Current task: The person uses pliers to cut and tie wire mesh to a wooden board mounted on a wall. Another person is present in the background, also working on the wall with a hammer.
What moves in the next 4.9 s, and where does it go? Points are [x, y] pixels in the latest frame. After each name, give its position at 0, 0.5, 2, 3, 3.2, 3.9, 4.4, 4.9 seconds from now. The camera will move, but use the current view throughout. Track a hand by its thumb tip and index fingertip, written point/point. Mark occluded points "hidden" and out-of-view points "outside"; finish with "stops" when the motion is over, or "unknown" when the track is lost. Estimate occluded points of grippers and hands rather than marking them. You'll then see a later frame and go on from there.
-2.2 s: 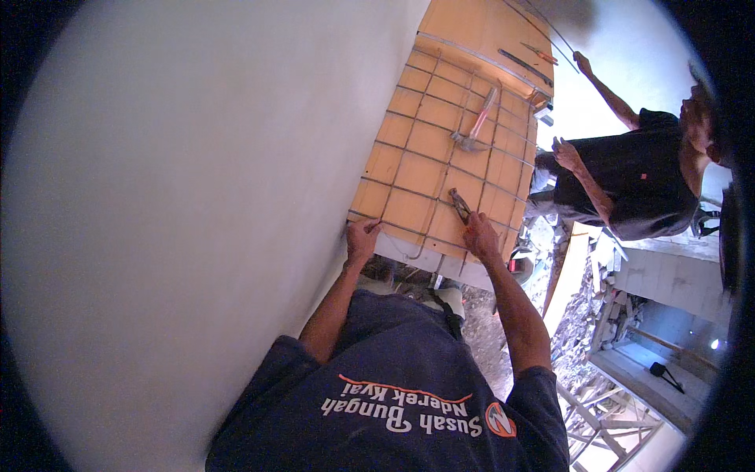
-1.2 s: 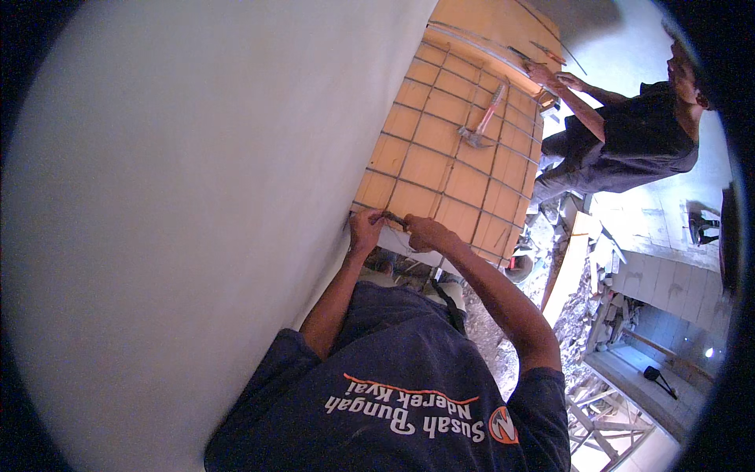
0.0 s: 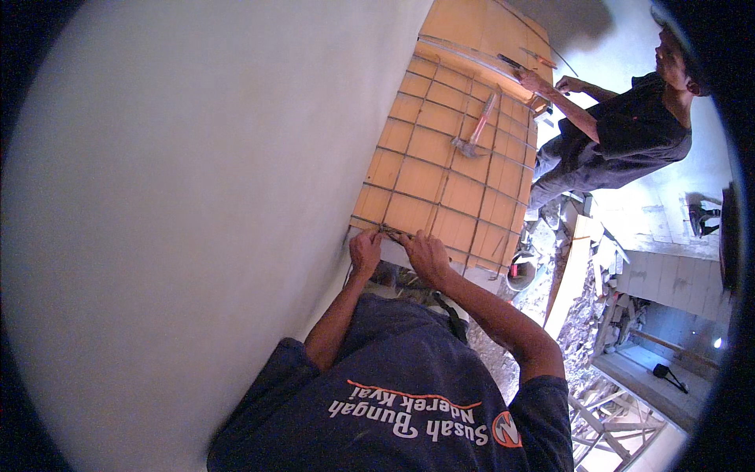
right hand: [412, 251]/[406, 236] [408, 244]/[409, 240] [392, 259]/[401, 263] [414, 243]/[417, 232] [408, 241]/[419, 240] [410, 255]/[419, 254] [403, 239]/[414, 253] [410, 239]/[414, 235]

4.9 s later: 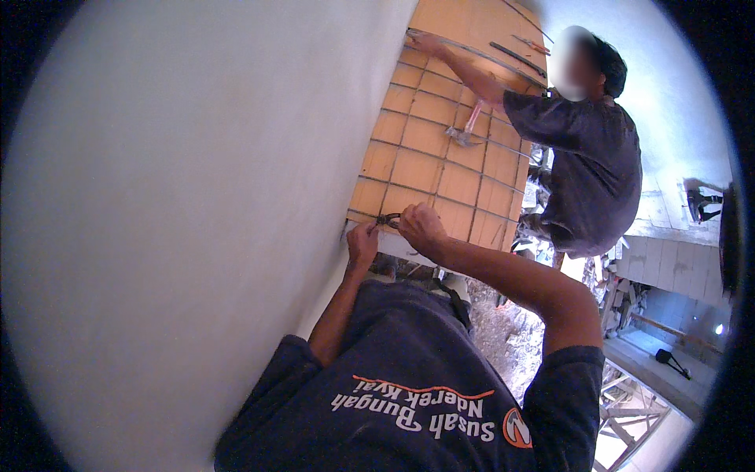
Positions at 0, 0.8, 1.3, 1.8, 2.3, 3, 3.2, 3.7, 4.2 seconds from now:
orange-handled tie-wire pincers: [405, 221] [402, 238] [405, 234] [399, 238] [403, 238] stops
right hand: [409, 231]/[412, 227] [397, 256]/[406, 253] [399, 239]/[403, 245] [393, 252]/[408, 238] [409, 257]/[407, 220] [410, 247]/[407, 234] [405, 240]/[410, 241] [404, 241]/[403, 235] [395, 242]/[395, 244]

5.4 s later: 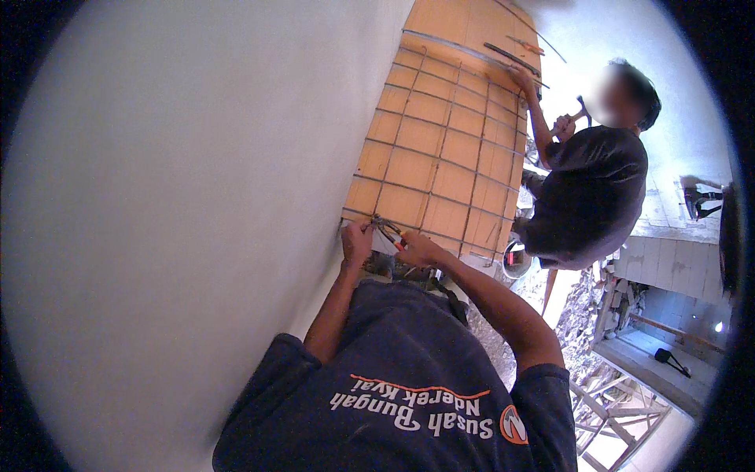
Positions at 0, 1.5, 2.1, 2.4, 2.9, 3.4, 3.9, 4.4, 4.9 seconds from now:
orange-handled tie-wire pincers: [398, 238] [415, 261] [475, 211] stops
thin piece of tie wire: hidden [392, 250] [393, 229] [406, 220] [426, 149] [426, 160] [430, 161] [439, 166] [437, 159]
left hand: [372, 225]/[368, 226] [391, 242]/[391, 250] [388, 231]/[392, 238] [405, 222]/[405, 226] [423, 148]/[423, 154] [406, 143]/[402, 145] [397, 129]/[395, 130] [395, 131]/[393, 131] [400, 125]/[398, 130]
right hand: [397, 253]/[406, 249] [420, 272]/[419, 255] [474, 221]/[487, 204] [475, 216]/[490, 200] [429, 162]/[427, 159] [433, 165]/[431, 164] [436, 167]/[434, 163] [446, 173]/[444, 170] [443, 168]/[442, 165]

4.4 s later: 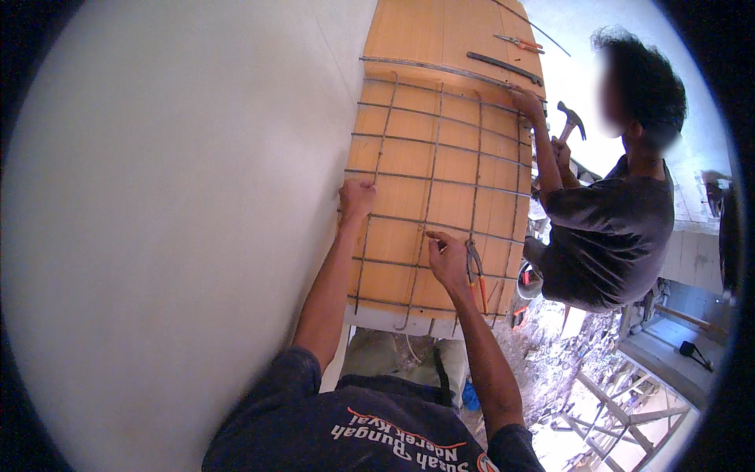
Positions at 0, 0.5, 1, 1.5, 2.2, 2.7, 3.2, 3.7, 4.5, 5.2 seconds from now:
thin piece of tie wire: [425, 230] [421, 223] [398, 194] [380, 181] stops
left hand: [372, 188]/[371, 186] [377, 181]/[376, 187] [377, 174]/[381, 181] [365, 173]/[364, 174] [369, 166]/[365, 168] [374, 181]/[370, 165] [382, 179]/[376, 169] [377, 175]/[375, 170] [376, 156]/[373, 159] [379, 182]/[374, 173]
right hand: [433, 240]/[431, 233] [429, 235]/[429, 228] [404, 203]/[405, 205] [382, 182]/[378, 184] [386, 185]/[385, 193] [384, 178]/[385, 188] [381, 163]/[384, 181] [381, 171]/[385, 180] [381, 168]/[379, 177] [384, 176]/[385, 174]

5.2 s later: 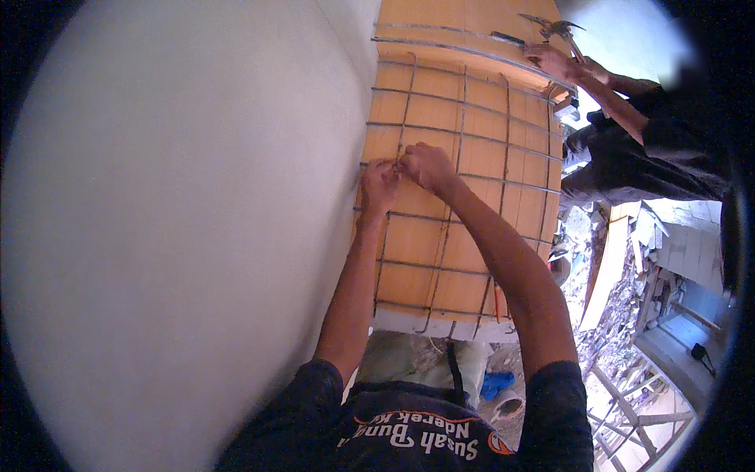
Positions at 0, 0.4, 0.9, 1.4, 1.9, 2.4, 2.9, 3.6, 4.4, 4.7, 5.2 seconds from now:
orange-handled tie-wire pincers: [497, 290] [497, 284] [497, 279] [461, 219] [417, 169] [417, 173] [420, 163] [423, 170] [410, 186] [414, 171] [418, 135]
right hand: [404, 166]/[405, 163] [398, 155]/[410, 160] [497, 289]/[512, 272] [477, 219]/[473, 203] [452, 165]/[435, 162] [459, 167]/[440, 165] [445, 157]/[435, 153] [456, 175]/[451, 159] [440, 187]/[450, 189] [447, 174]/[436, 157] [443, 130]/[437, 120]

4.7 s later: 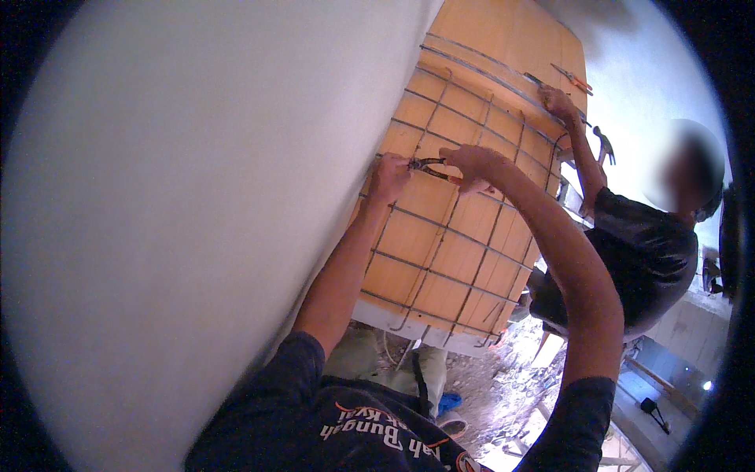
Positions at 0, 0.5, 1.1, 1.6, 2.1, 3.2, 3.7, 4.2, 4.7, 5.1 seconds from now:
orange-handled tie-wire pincers: [449, 171] [454, 145] [453, 165] [454, 168] [454, 170] [453, 172] [453, 166] [453, 169] [454, 162] [451, 181]
right hand: [458, 187]/[451, 169] [461, 148]/[458, 138] [460, 186]/[464, 180] [454, 172]/[458, 159] [458, 191]/[467, 186] [464, 187]/[466, 180] [450, 170]/[469, 169] [452, 169]/[461, 163] [453, 173]/[467, 168] [443, 197]/[458, 199]

